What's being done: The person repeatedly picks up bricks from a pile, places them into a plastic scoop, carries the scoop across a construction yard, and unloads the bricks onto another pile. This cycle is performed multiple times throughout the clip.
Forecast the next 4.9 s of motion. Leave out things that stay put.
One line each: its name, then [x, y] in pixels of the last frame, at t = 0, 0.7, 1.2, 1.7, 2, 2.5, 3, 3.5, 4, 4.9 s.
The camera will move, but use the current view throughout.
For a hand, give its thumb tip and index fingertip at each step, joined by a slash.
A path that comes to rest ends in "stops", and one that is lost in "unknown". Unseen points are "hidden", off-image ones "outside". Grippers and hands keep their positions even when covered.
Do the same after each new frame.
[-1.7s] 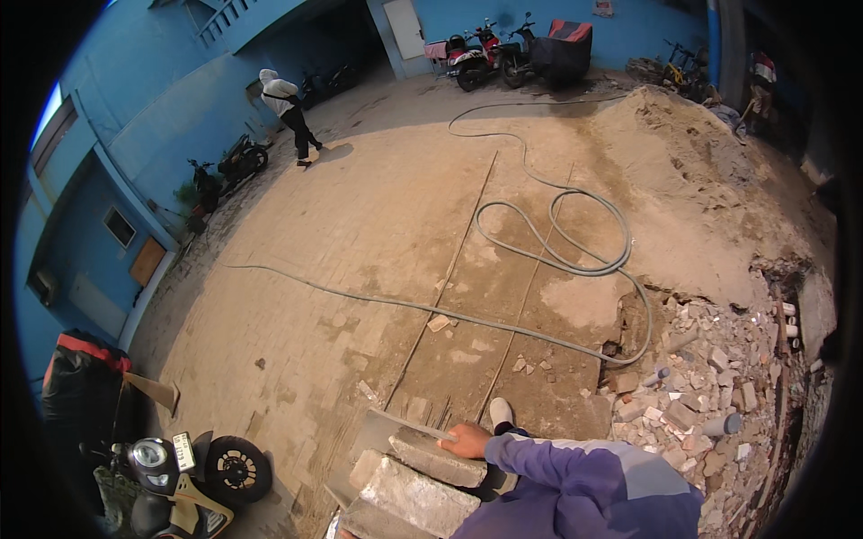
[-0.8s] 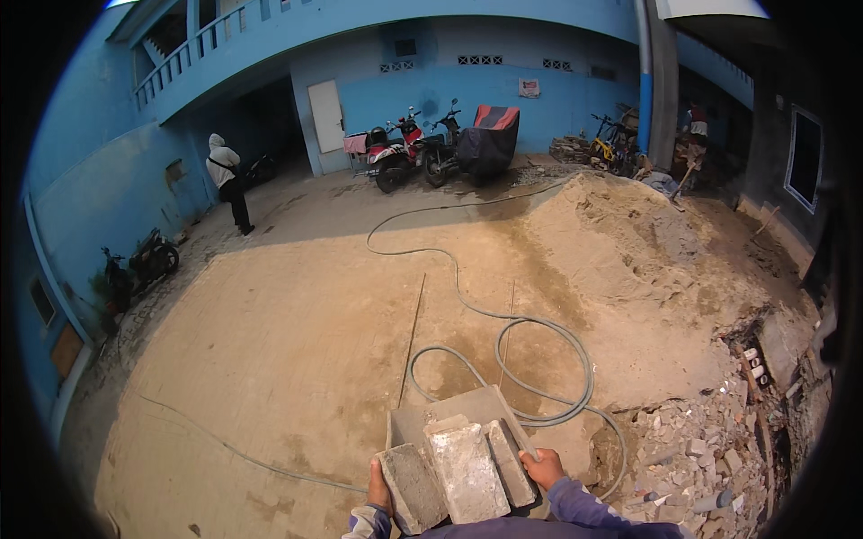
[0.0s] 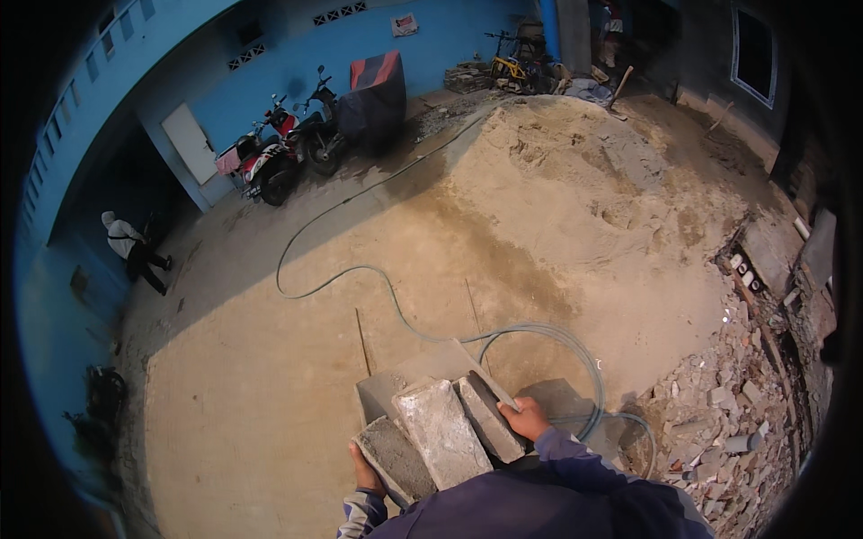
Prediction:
grey plastic scoop: [434, 411] [398, 236] [397, 163] [402, 131] [407, 118] [412, 95] [417, 82] [424, 73] [431, 67] [449, 59]
grey-brown brick: [395, 461] [363, 257] [370, 172] [380, 138] [387, 122] [396, 97] [402, 83] [410, 72] [420, 67] [439, 58]
white-stained brick: [444, 434] [400, 245] [396, 166] [402, 133] [406, 119] [412, 94] [417, 81] [422, 72] [431, 66] [449, 58]
grey brick: [489, 418] [432, 239] [420, 160] [420, 128] [422, 117] [426, 92] [428, 80] [433, 71] [439, 65] [455, 58]
left hand: [349, 446]/[378, 433] [337, 240]/[358, 247] [352, 163]/[367, 171] [368, 131]/[380, 138] [377, 116]/[386, 125] [387, 93]/[395, 100] [396, 80]/[403, 86] [404, 69]/[410, 75] [415, 64]/[420, 70] [436, 55]/[441, 60]
right hand: [497, 406]/[508, 409] [438, 234]/[448, 244] [423, 156]/[432, 164] [424, 125]/[428, 132] [426, 114]/[429, 119] [428, 90]/[430, 94] [431, 78]/[432, 82] [435, 69]/[438, 73] [442, 63]/[443, 66] [457, 58]/[458, 60]

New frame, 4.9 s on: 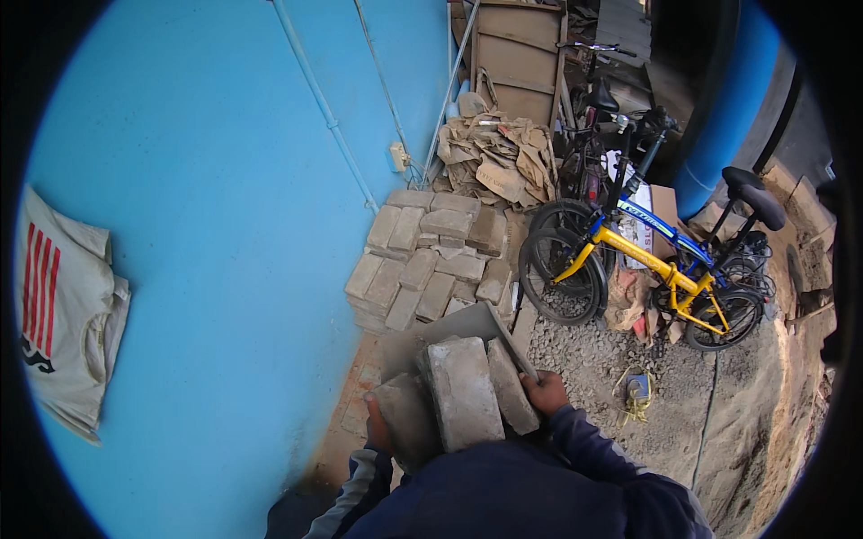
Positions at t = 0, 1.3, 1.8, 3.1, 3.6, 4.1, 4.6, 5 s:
grey plastic scoop: [452, 377] [458, 312] [461, 323] [454, 291] stops
grey-brown brick: [407, 419] [427, 311] [426, 300] [434, 299] [400, 211] [389, 202] stops
white-stained brick: [464, 393] [474, 317] [487, 333] [479, 295] [478, 295] [479, 296] [468, 275] [420, 208]
tan brick: [431, 367] [456, 283] [462, 299] [451, 262] stops
dark grey brick: hidden [443, 317] [450, 332] [442, 300] stops
grey brick: [511, 387] [491, 304] hidden hidden hidden hidden hidden hidden
left hand: [366, 394]/[396, 391] [412, 296]/[416, 308] [430, 317]/[407, 313] [442, 316]/[420, 316] [400, 232]/[381, 217] [392, 219]/[384, 206] [384, 223]/[389, 205] [386, 223]/[390, 208]
right hand: [522, 375]/[527, 383] [507, 329]/[506, 338] [512, 324]/[519, 333] [472, 301]/[505, 295] [472, 301]/[505, 296] [471, 304]/[505, 296] [463, 288]/[490, 273] [415, 207]/[441, 205]

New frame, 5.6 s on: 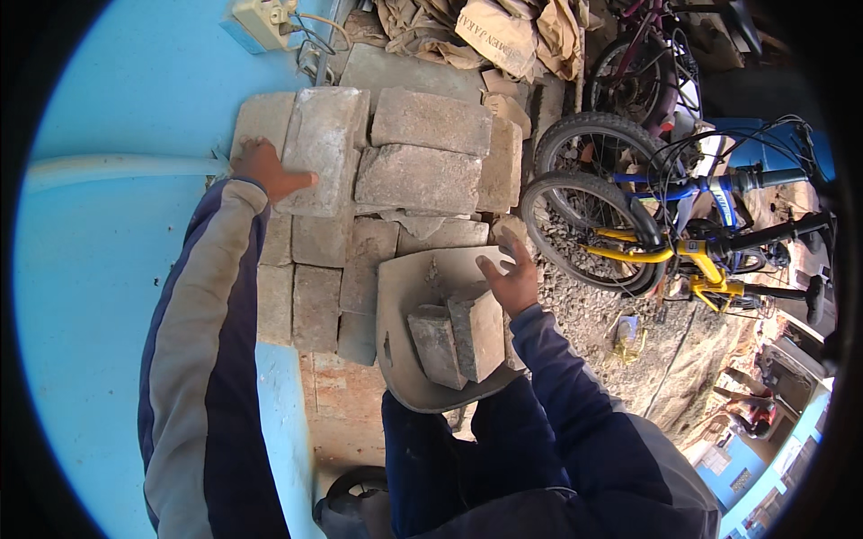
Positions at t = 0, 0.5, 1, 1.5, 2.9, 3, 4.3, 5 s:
tan brick: [477, 331] [480, 329] [479, 324] [421, 159] [400, 135] stops
dark grey brick: [436, 346] [436, 346] [436, 346] [436, 346] [436, 346] [436, 346] [455, 346] [320, 268]
rough chipped brick: [418, 179] [418, 179] [418, 179] hidden [476, 177] [464, 170] [482, 145] [482, 145]
left hand: [311, 183]/[259, 143] [307, 189]/[255, 145] [310, 192]/[257, 145] [315, 190]/[261, 146] [303, 189]/[251, 148] [303, 189]/[251, 148] [389, 390]/[364, 378] [439, 436]/[413, 423]
right hand: [477, 264]/[501, 233] [462, 335]/[504, 286] [462, 346]/[496, 282] [399, 149]/[471, 116] [488, 193]/[496, 176] [479, 187]/[494, 171] [463, 366]/[483, 350] [358, 291]/[357, 270]

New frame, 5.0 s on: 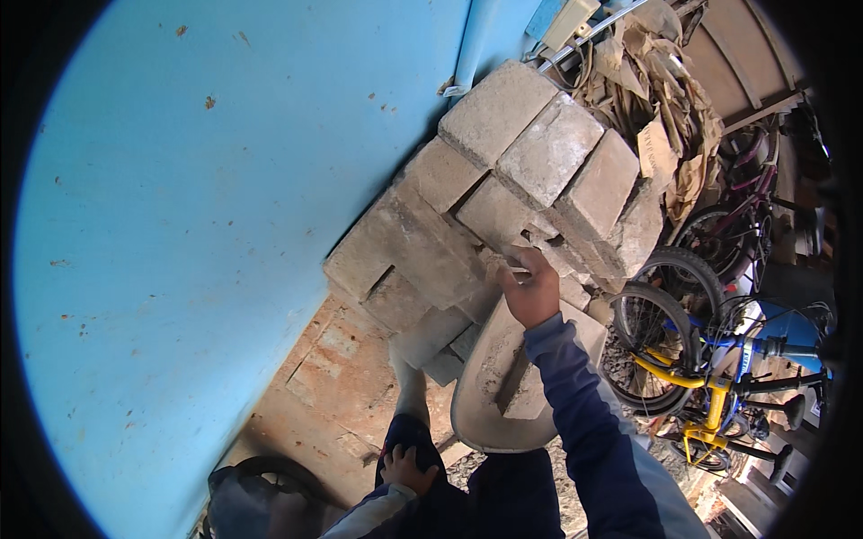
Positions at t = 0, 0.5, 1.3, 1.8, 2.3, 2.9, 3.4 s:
grey plastic scoop: [526, 373] [526, 373] [526, 373] [526, 373] [526, 373] [529, 375] [554, 372]
dark grey brick: [431, 247] [416, 241] [411, 246] [422, 241] [422, 241] [422, 241] hidden
grey brick: [529, 381] [536, 377] [528, 372] [535, 388] [373, 278] [362, 273] hidden
left hand: [437, 471]/[411, 447] [425, 443]/[404, 429] [425, 219]/[370, 236] [433, 465]/[403, 438] [426, 465]/[400, 441] [455, 421]/[432, 405] [436, 401]/[435, 394]
right hand: [495, 286]/[501, 267] [521, 378]/[570, 367] [505, 383]/[561, 374] [517, 406]/[566, 367] [375, 329]/[377, 282] [521, 476]/[536, 458] [521, 485]/[521, 478]

